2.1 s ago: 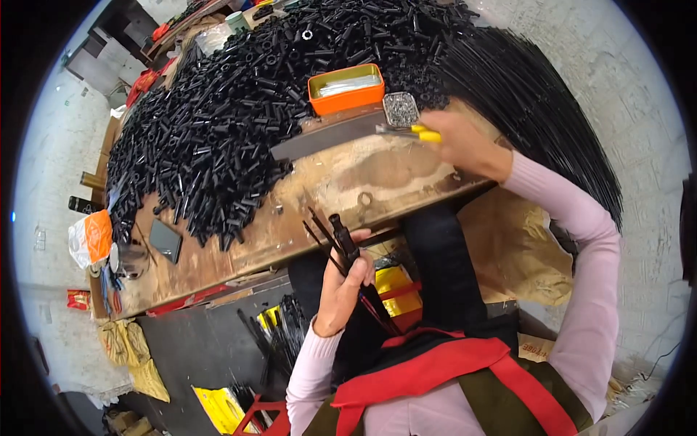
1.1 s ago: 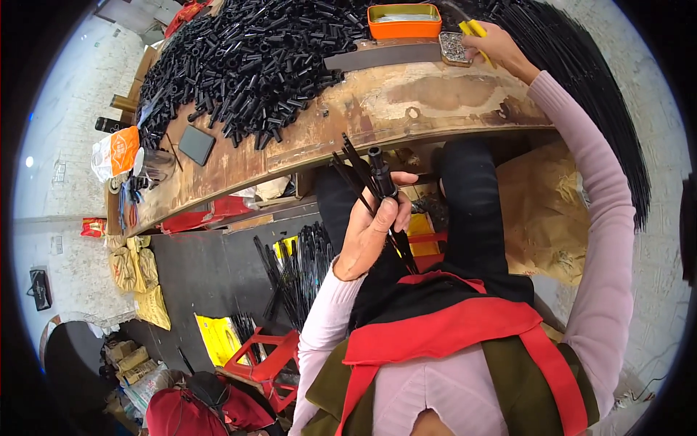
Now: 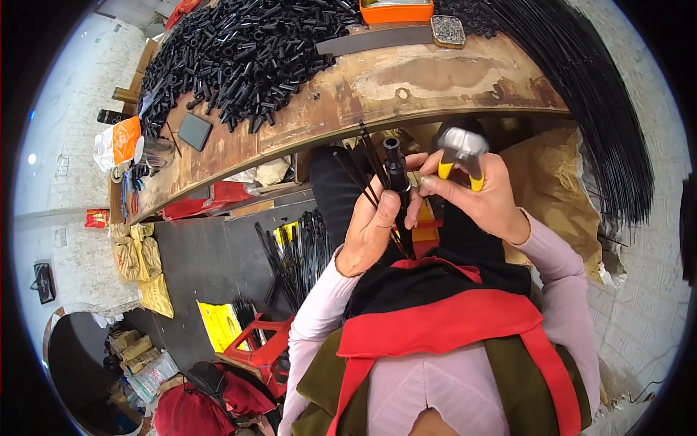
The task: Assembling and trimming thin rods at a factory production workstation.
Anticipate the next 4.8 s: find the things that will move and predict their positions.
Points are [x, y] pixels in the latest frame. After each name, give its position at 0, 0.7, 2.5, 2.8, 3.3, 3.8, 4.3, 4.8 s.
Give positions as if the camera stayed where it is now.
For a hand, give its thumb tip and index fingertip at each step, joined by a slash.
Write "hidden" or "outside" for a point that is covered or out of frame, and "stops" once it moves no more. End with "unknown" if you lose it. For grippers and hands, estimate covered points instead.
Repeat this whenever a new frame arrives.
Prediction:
yellow-handled end-cutting pliers: [462, 156] [454, 156] [458, 208] [453, 215] [437, 167] [496, 83] stops
bundle of black ribs with plastic runner: [392, 202] [396, 200] [396, 205] [382, 212] [374, 187] [340, 177] [489, 196] [427, 205]
left hand: [390, 191]/[419, 160] [393, 186]/[417, 154] [388, 193]/[422, 187] [373, 206]/[409, 194] [365, 159]/[399, 157] [195, 198]/[217, 177] [400, 185]/[428, 198] [422, 195]/[421, 175]
right hand: [428, 184]/[427, 172] [426, 180]/[419, 178] [462, 221]/[451, 217] [446, 236]/[459, 253] [445, 189]/[445, 181] [443, 282]/[414, 258] [542, 225]/[567, 203] [429, 192]/[432, 179]

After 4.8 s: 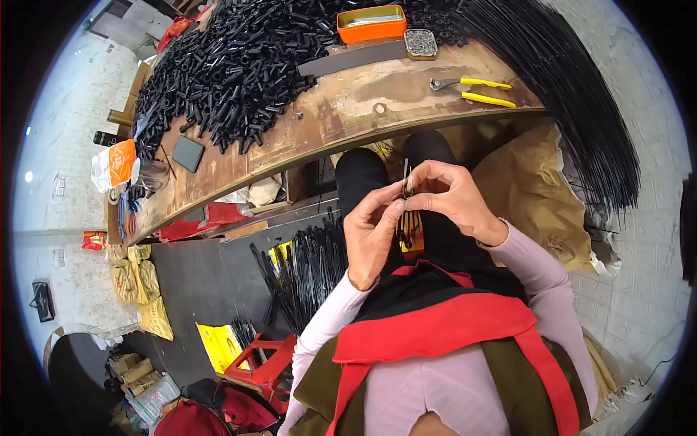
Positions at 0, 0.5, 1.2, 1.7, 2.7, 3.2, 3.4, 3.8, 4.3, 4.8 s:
bundle of black ribs with plastic runner: [407, 213] [406, 217] [417, 219] [404, 167] [425, 200] [430, 210] [428, 213] [431, 214] [430, 220] [445, 220]
small black plastic notched cap: hidden hidden hidden hidden [445, 150] [458, 158] [460, 163] [457, 167] [463, 169] [478, 181]
left hand: [402, 204]/[400, 185] [402, 206]/[394, 197] [413, 221]/[412, 210] [406, 158]/[399, 157] [441, 188]/[446, 164] [450, 197]/[456, 165] [449, 198]/[453, 168] [448, 192]/[454, 171] [456, 194]/[456, 176] [459, 194]/[465, 187]
right hand: [408, 200]/[411, 188] [412, 215]/[426, 200] [429, 210]/[432, 191] [467, 53]/[469, 50] [460, 153]/[450, 142] [472, 164]/[470, 152] [472, 161]/[468, 150] [472, 175]/[468, 164] [467, 188]/[471, 167] [483, 202]/[485, 176]

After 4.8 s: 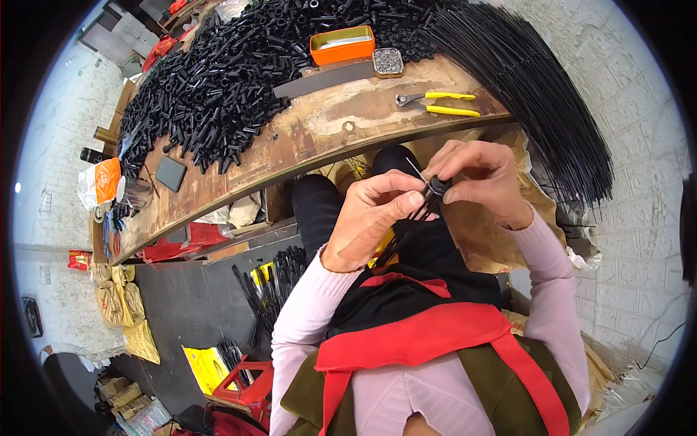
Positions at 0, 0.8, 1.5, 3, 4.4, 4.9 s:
yellow-handled end-cutting pliers: [435, 102] [435, 102] [435, 102] [399, 187] [397, 201] [392, 199]
bundle of black ribs with plastic runner: [408, 223] [339, 213] [333, 212] [348, 223] [350, 235] [345, 230]
small black plastic notched cap: [438, 184] [293, 172] [289, 150] [326, 188] [336, 210] [329, 202]
left hand: [420, 197]/[426, 191] [325, 189]/[285, 160] [295, 161]/[293, 135] [348, 189]/[346, 169] [368, 223]/[369, 191] [352, 212]/[358, 178]
right hand: [444, 203]/[443, 178] [346, 224]/[344, 219] [328, 210]/[331, 209] [411, 196]/[383, 162] [431, 209]/[416, 173] [419, 206]/[409, 175]

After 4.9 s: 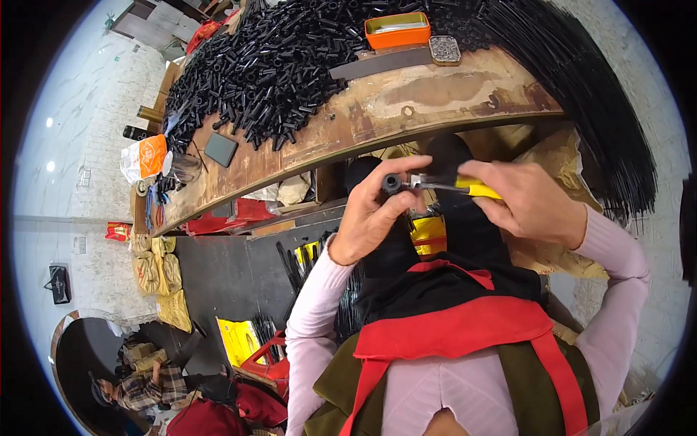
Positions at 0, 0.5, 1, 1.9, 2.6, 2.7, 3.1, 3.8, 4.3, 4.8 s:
yellow-handled end-cutting pliers: [455, 185] [452, 197] [445, 204] [438, 45] [454, 24] [453, 22] [468, 30] [454, 60] [485, 166] [473, 181]
bundle of black ribs with plastic runner: [406, 213] [405, 215] [401, 217] [396, 167] [408, 209] [405, 217] [412, 218] [397, 206] [415, 213] [412, 217]
small black plastic notched cap: [392, 183] [390, 185] [388, 190] [384, 138] [396, 174] [391, 179] [404, 180] [384, 161] [414, 176] [413, 179]
left hand: [416, 196]/[421, 162] [405, 197]/[417, 174] [403, 200]/[402, 194] [391, 139]/[403, 128] [404, 177]/[418, 158] [402, 182]/[416, 162] [401, 185]/[421, 156] [383, 164]/[396, 138] [402, 176]/[434, 158] [403, 181]/[432, 156]
right hand: [479, 196]/[472, 163] [471, 214]/[465, 191] [457, 212]/[469, 230] [454, 50]/[451, 46] [448, 37]/[454, 40] [448, 35]/[454, 36] [454, 35]/[454, 39] [444, 73]/[441, 80] [438, 186]/[443, 172] [436, 188]/[436, 179]

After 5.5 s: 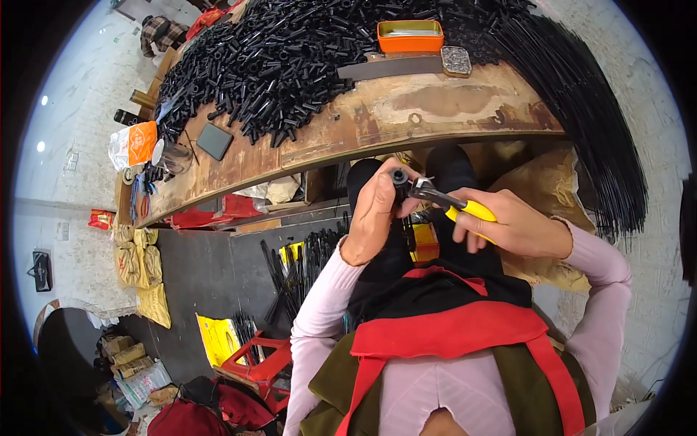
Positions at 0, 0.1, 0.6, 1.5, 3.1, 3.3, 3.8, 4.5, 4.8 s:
yellow-handled end-cutting pliers: [452, 205] [458, 207] [470, 223] [515, 99] [528, 110] stops
bundle of black ribs with plastic runner: [405, 218] [407, 221] [409, 231] [225, 264] hidden hidden hidden hidden hidden
small black plastic notched cap: [399, 177] [402, 177] [406, 198] hidden hidden hidden hidden hidden hidden
bunch of thin black rods: hidden hidden hidden hidden [591, 90] [601, 60] outside [228, 91] [321, 68]
left hand: [385, 175]/[414, 186] [388, 175]/[419, 186] [394, 198]/[419, 201] [74, 140]/[91, 163] [440, 245]/[450, 233] [421, 242]/[429, 228] [432, 234]/[436, 221] [248, 126]/[280, 129] [361, 183]/[377, 162]
right hand: [462, 219]/[452, 212] [465, 219]/[451, 209] [469, 238]/[477, 254] [526, 104]/[528, 90] [585, 91]/[588, 90] [571, 44]/[575, 44] unknown

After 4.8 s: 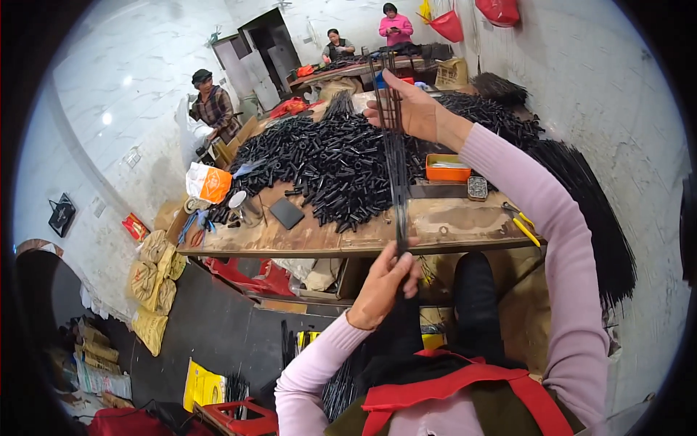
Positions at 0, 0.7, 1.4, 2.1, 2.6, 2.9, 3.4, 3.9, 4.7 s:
bunch of thin black rods: [397, 180] [429, 202] [432, 193] [431, 223] [436, 201] [434, 197] [434, 212] [431, 214] [432, 217]
left hand: [407, 252]/[418, 244] [426, 202]/[444, 206] [413, 189]/[442, 193] [425, 230]/[429, 221] [439, 224]/[444, 211] [437, 225]/[441, 204] [434, 195]/[437, 183] [432, 196]/[436, 188] [434, 201]/[438, 192]
right hand: [385, 75]/[371, 97] [420, 124]/[408, 133] [423, 167]/[411, 166] [430, 249]/[424, 243] [451, 197]/[447, 192] [449, 167]/[448, 166] [454, 150]/[452, 148] [467, 201]/[442, 185] [458, 204]/[444, 186]

